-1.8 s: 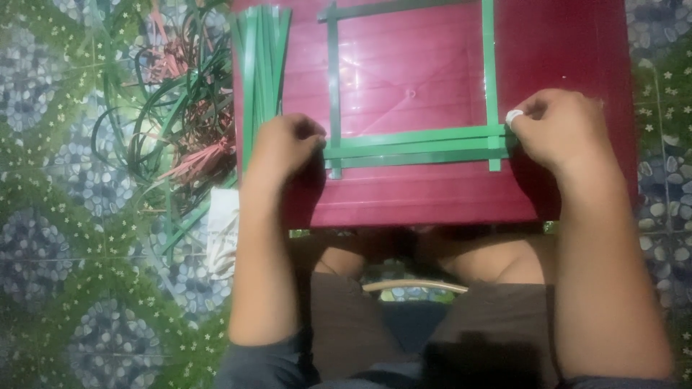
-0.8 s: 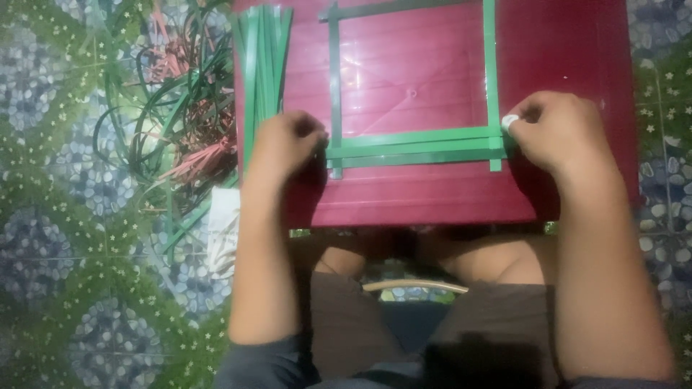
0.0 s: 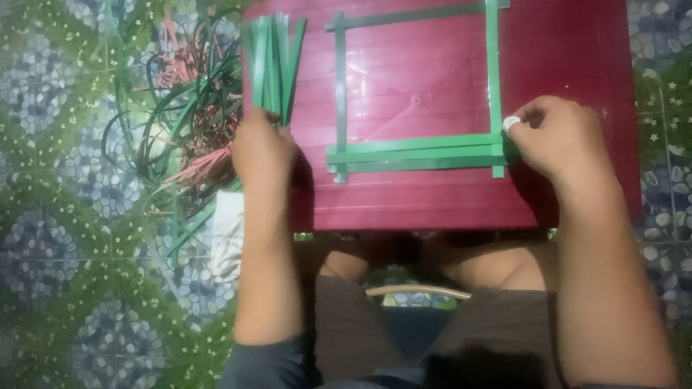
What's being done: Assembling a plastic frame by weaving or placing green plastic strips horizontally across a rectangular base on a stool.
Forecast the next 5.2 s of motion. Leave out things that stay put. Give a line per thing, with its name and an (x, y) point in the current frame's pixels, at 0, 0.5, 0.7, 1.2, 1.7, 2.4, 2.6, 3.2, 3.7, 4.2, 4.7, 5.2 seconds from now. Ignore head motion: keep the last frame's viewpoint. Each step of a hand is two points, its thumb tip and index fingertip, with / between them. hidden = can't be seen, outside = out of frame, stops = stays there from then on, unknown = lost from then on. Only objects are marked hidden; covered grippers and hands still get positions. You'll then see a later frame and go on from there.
dark green plastic strip: (272, 95) (368, 77) (385, 107) (397, 132) (383, 117) (371, 101) (379, 101) (392, 118) (405, 121) (409, 127) (414, 132) (416, 132)
left hand: (275, 135)/(274, 122) (323, 123)/(327, 111) (334, 138)/(342, 131) (342, 151)/(347, 134) (330, 135)/(327, 108) (315, 97)/(309, 85) (309, 95)/(314, 98) (316, 108)/(322, 108) (332, 108)/(334, 114) (333, 121)/(318, 112) (331, 130)/(334, 125) (321, 130)/(325, 120)
right hand: (509, 121)/(515, 122) (526, 109)/(523, 109) (527, 105)/(525, 100) (522, 112)/(521, 101) (526, 108)/(524, 100) (527, 109)/(525, 100) (527, 109)/(524, 102) (527, 111)/(523, 102) (517, 114)/(517, 104) stops

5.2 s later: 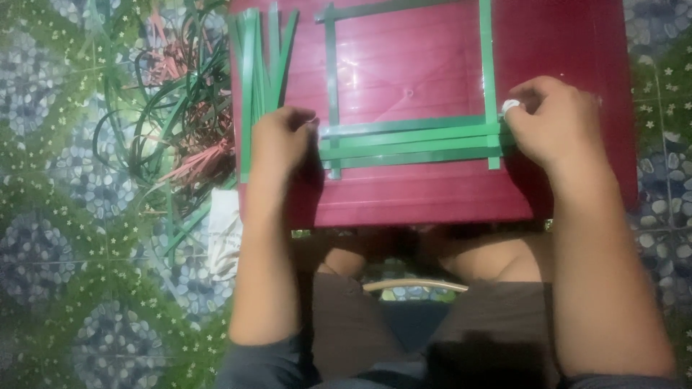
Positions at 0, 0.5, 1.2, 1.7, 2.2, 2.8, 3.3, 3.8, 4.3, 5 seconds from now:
right hand: (512, 106)/(510, 99) (513, 108)/(511, 96) (519, 107)/(512, 93) (522, 106)/(516, 94) (521, 105)/(518, 88) stops

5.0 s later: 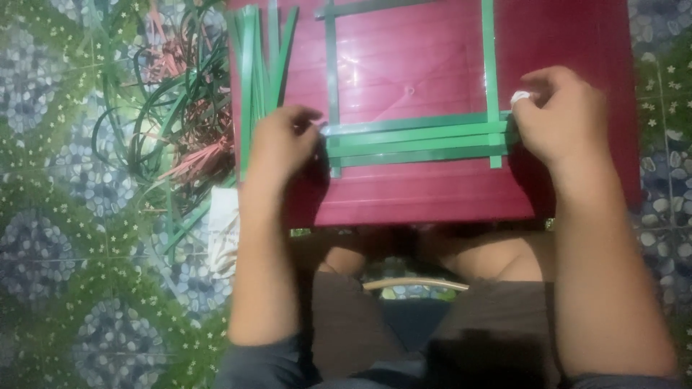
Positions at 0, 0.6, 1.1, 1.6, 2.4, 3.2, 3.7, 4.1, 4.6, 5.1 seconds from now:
green plastic strip: (275, 90) (275, 90) (278, 88) (288, 91) (467, 101) (465, 78) (479, 77) (482, 81) (457, 91) (434, 102)
left hand: (315, 130)/(321, 116) (311, 137)/(324, 124) (278, 138)/(269, 124) (272, 138)/(270, 122) (371, 142)/(382, 130) (327, 100)/(331, 105) (319, 104)/(324, 106) (304, 103)/(310, 100) (306, 107)/(310, 101) (304, 117)/(312, 111)
right hand: (525, 97)/(523, 82) (520, 104)/(518, 87) (524, 98)/(523, 81) (523, 100)/(522, 84) (495, 88)/(488, 89) (543, 68)/(541, 58) (568, 57)/(559, 50) (560, 57)/(552, 50) (527, 72)/(539, 57) (513, 84)/(512, 75)

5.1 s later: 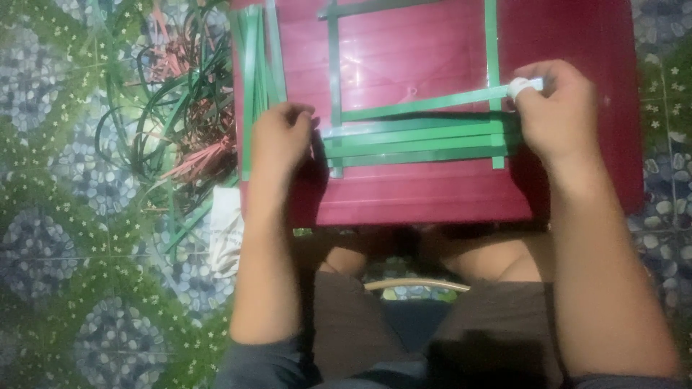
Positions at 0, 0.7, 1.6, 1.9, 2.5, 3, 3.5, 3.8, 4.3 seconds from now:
green plastic strip: (437, 103) (419, 107) (416, 112) stops
dark green plastic strip: hidden hidden hidden hidden hidden hidden (265, 90) (269, 73) (447, 104)
left hand: (307, 117)/(314, 111) (313, 127)/(323, 113) (311, 129)/(322, 117) (312, 130)/(323, 118) (311, 131)/(322, 119) (289, 123)/(275, 113) (271, 132)/(269, 114) (271, 119)/(268, 98) (361, 137)/(379, 123)
right hand: (516, 84)/(515, 76) (506, 100)/(506, 84) (517, 103)/(506, 90) (518, 103)/(507, 90) (515, 104)/(508, 92) (520, 102)/(513, 88) (518, 101)/(514, 88) (521, 99)/(517, 84) (492, 86)/(494, 82)

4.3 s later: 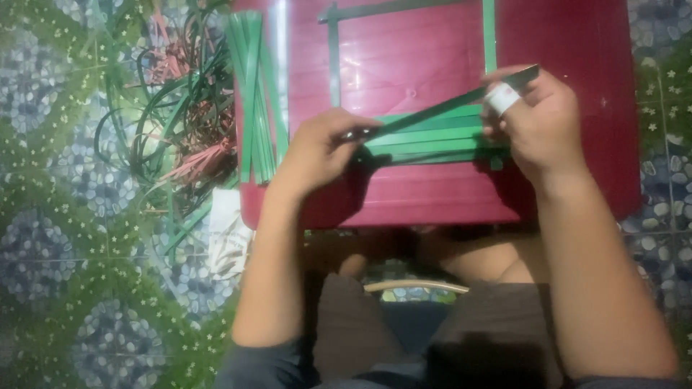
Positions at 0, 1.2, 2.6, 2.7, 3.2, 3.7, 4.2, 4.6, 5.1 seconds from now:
dark green plastic strip: (446, 106) (384, 95) (400, 100) (403, 100) (415, 104) stops
left hand: (360, 138)/(378, 125) (301, 100)/(294, 91) (315, 103)/(306, 97) (317, 104)/(311, 98) (315, 110)/(320, 101) (311, 115)/(320, 99) (311, 117)/(320, 99) (313, 115)/(320, 100) (294, 113)/(293, 108)
right hand: (490, 89)/(492, 85) (560, 68)/(557, 51) (537, 73)/(540, 56) (531, 76)/(533, 62) (525, 78)/(520, 72) (522, 79)/(518, 73) (520, 81)/(516, 74) (520, 81)/(516, 74) (529, 76)/(529, 64)

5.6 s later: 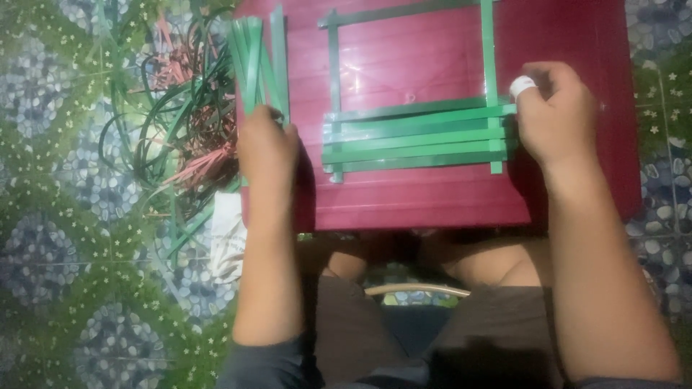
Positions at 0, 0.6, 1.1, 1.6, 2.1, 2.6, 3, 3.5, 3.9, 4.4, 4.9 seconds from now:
green plastic strip: (274, 95) (291, 70) (456, 104) (427, 82) (418, 83) (392, 78) (406, 80) (422, 82) (451, 76) (447, 88) (424, 94)
left hand: (284, 131)/(277, 117) (293, 109)/(289, 91) (365, 142)/(374, 129) (314, 100)/(316, 109) (309, 98)/(313, 109) (301, 96)/(305, 102) (306, 95)/(313, 104) (311, 95)/(318, 106) (319, 102)/(321, 90) (308, 115)/(311, 92) (309, 128)/(311, 91)
right hand: (524, 82)/(525, 69) (528, 81)/(530, 62) (514, 76)/(520, 80) (539, 67)/(545, 65) (528, 69)/(530, 68) (550, 69)/(549, 53) (530, 71)/(523, 60) (531, 71)/(533, 57) (557, 67)/(550, 61) (544, 61)/(542, 62) (517, 77)/(519, 70)

